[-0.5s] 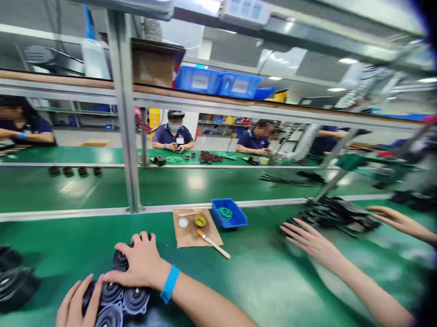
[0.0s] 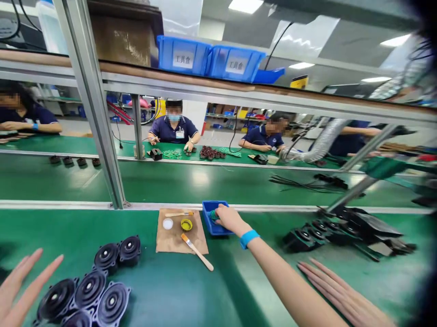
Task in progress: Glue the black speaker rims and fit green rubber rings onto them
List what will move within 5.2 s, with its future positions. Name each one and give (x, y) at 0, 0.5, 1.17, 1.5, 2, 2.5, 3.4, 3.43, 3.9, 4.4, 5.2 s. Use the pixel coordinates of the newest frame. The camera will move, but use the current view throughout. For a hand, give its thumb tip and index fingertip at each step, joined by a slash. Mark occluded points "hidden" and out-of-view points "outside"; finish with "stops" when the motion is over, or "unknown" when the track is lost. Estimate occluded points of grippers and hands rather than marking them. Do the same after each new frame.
green rubber ring: hidden hidden (139, 231) (131, 247) (133, 252) hidden hidden hidden hidden hidden hidden
green rubber ring: hidden hidden hidden hidden hidden hidden (92, 266) (93, 266) (108, 259) (108, 260) hidden
green rubber ring: hidden (218, 219) (111, 244) (105, 274) (121, 267) (109, 272) (79, 285) (79, 286) (79, 291) (83, 288) (89, 283)
right hand: (215, 219)/(217, 214) (220, 213)/(225, 217) (141, 227)/(141, 234) (132, 236)/(130, 240) (136, 256)/(133, 250) (135, 255)/(132, 258) (84, 248)/(94, 251) (84, 250)/(94, 251) (112, 239)/(108, 244) (111, 264)/(109, 265) (82, 284)/(91, 278)

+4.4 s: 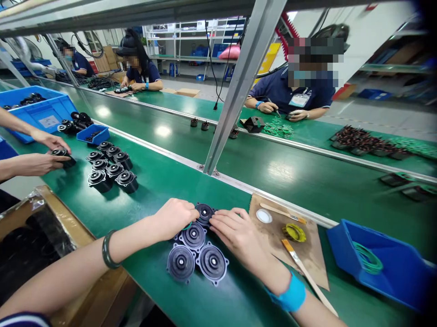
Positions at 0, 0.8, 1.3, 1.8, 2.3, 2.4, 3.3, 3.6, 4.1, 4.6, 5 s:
green rubber ring: (187, 229) (196, 231) (184, 246) (193, 237) stops
green rubber rings: hidden hidden hidden hidden hidden hidden hidden hidden hidden (372, 254) (256, 312)
left hand: (193, 216)/(192, 221) (192, 219)/(200, 225) (187, 228)/(191, 225) (184, 247)/(189, 238) (187, 243)/(188, 238) (187, 243)/(188, 239) (186, 239)/(183, 243) (183, 243)/(185, 245) (175, 245)/(187, 251) (172, 236)/(189, 242) outside/(226, 278)
right hand: (213, 225)/(209, 224) (198, 233)/(203, 231) (191, 233)/(195, 229) (203, 237)/(195, 231) (200, 243)/(195, 230) (201, 243)/(199, 234) (198, 241)/(202, 254) (198, 255)/(203, 263) (312, 228)/(313, 237) (392, 252)/(397, 259) (282, 310)/(273, 305)

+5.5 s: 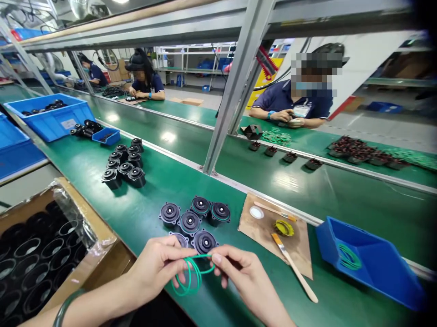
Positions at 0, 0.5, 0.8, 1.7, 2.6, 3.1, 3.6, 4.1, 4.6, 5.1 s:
green rubber ring: (203, 264) (205, 245) stops
green rubber ring: hidden hidden hidden hidden (164, 258) (175, 243) (177, 245) stops
green rubber ring: hidden hidden hidden hidden hidden (147, 249) (160, 250) (162, 249) (162, 253) (162, 253)
green rubber rings: (186, 277) (204, 281) (199, 264) (206, 280) (145, 266) (146, 276) (162, 268) stops
left hand: (186, 259)/(199, 255) (193, 272)/(202, 260) (190, 258)/(200, 254) (197, 275)/(207, 266) (161, 244)/(159, 259) (158, 256)/(155, 249) (165, 257)/(168, 247) (163, 251)/(170, 254) (163, 255)/(170, 257) (164, 259)/(171, 255)
right hand: (212, 252)/(207, 263) (217, 236)/(207, 233) (213, 256)/(210, 239) (218, 265)/(208, 262) (173, 251)/(164, 250) (180, 229)/(177, 232) (184, 245)/(182, 239) (186, 253)/(185, 252) (192, 261)/(181, 257) (195, 265)/(183, 260)

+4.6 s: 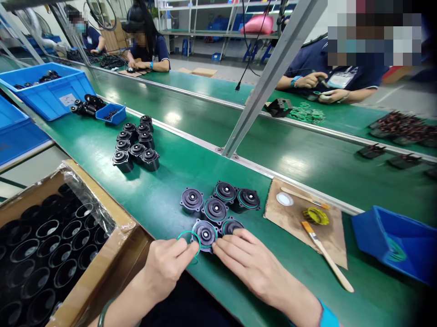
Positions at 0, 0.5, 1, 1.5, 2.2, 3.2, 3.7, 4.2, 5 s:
black round speaker: (249, 199) (249, 199) (249, 199) (249, 199) (249, 199) (249, 199) (249, 199) (249, 199) (250, 176)
black round speaker: (225, 192) (225, 192) (225, 192) (225, 192) (225, 192) (225, 192) (225, 192) (225, 192) (229, 170)
black round speaker: (215, 210) (215, 210) (215, 210) (215, 210) hidden hidden hidden hidden (225, 185)
black round speaker: (192, 199) (192, 199) (192, 199) (192, 199) (192, 199) (192, 198) (196, 198) (199, 198) (205, 176)
black round speaker: (205, 234) (205, 234) (205, 234) (205, 234) (205, 234) (205, 234) (205, 234) (205, 234) (216, 203)
black round speaker: (233, 228) (233, 228) (233, 228) (233, 228) (233, 228) hidden hidden hidden (243, 202)
green rubber ring: (189, 243) (189, 244) (188, 249) (189, 247) (189, 204) (192, 200) hidden hidden hidden
green rubber rings: (191, 256) (194, 258) (193, 261) (193, 263) (167, 233) hidden hidden hidden (205, 212)
left hand: (192, 247)/(197, 247) (193, 251)/(198, 245) (191, 255)/(199, 246) (190, 253)/(200, 247) (174, 211)/(176, 201) (181, 212)/(185, 203) unknown
right hand: (229, 257)/(211, 249) (231, 260)/(213, 252) (233, 265)/(214, 254) (224, 265)/(213, 255) (203, 196)/(198, 202) (193, 205)/(198, 200) unknown

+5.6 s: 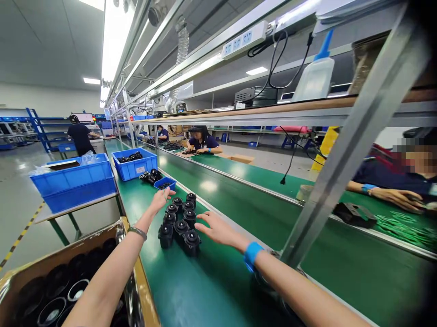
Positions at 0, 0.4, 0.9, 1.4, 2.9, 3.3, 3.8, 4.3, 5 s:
black round speaker: (337, 325) (336, 320) (334, 315) stops
black round speaker: (297, 293) (296, 288) (295, 281) stops
black round speaker: (191, 241) (191, 241) (211, 267) (229, 294) outside outside outside stops
black round speaker: (166, 233) (166, 233) (187, 286) stops
black round speaker: (190, 217) (190, 218) (204, 246) (210, 271) stops
black round speaker: (182, 228) (182, 228) (192, 259) hidden (191, 258) stops
black round speaker: (170, 219) (173, 219) hidden hidden (188, 239) stops
black round speaker: (172, 210) (175, 208) hidden hidden (187, 225) stops
green rubber rings: (166, 193) (169, 206) (180, 236) (200, 254) outside outside outside hidden hidden
left hand: (175, 187)/(176, 192) (176, 196)/(181, 198) (182, 220)/(187, 219) (208, 253)/(211, 253) outside outside outside outside outside
right hand: (195, 224)/(196, 218) (179, 200)/(182, 197) (186, 221)/(188, 216) (234, 316)/(229, 291) outside outside outside unknown

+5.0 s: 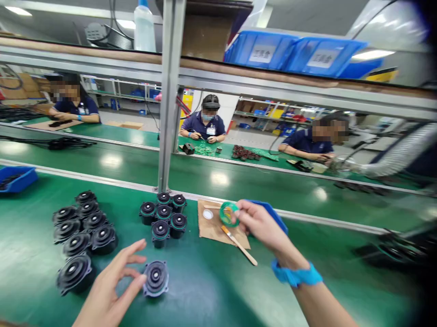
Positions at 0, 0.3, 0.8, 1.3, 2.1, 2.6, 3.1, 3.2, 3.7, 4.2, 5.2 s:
black round speaker: (104, 238) (104, 238) (104, 238) (107, 236) (121, 245) (117, 241) (110, 249) (108, 251) (97, 263) hidden hidden
bunch of green rubber rings: (229, 214) (123, 298) (65, 270) (87, 270) (99, 274) (94, 274) (87, 275) (71, 274) (22, 287) (45, 318) (62, 303)
green rubber ring: hidden hidden (104, 237) (106, 237) (120, 245) (117, 242) hidden hidden hidden hidden hidden
green rubber ring: hidden hidden hidden hidden hidden hidden hidden hidden (42, 275) (73, 274) (78, 275)
left hand: (142, 273)/(144, 244) (133, 280)/(143, 276) (57, 266)/(83, 250) (76, 263)/(100, 245) (83, 268)/(111, 248) (164, 218)/(168, 210) (90, 259)/(104, 247) (67, 269)/(86, 254) (15, 286)/(43, 250) (56, 299)/(72, 279) (65, 287)/(72, 288)
right hand: (232, 211)/(233, 216) (125, 293)/(138, 295) (104, 227)/(106, 237) (109, 241)/(103, 233) (124, 251)/(128, 245) (125, 244)/(131, 248) (94, 274)/(100, 257) (76, 269)/(90, 255) (35, 269)/(46, 261) (85, 257)/(75, 267) (83, 272)/(97, 274)

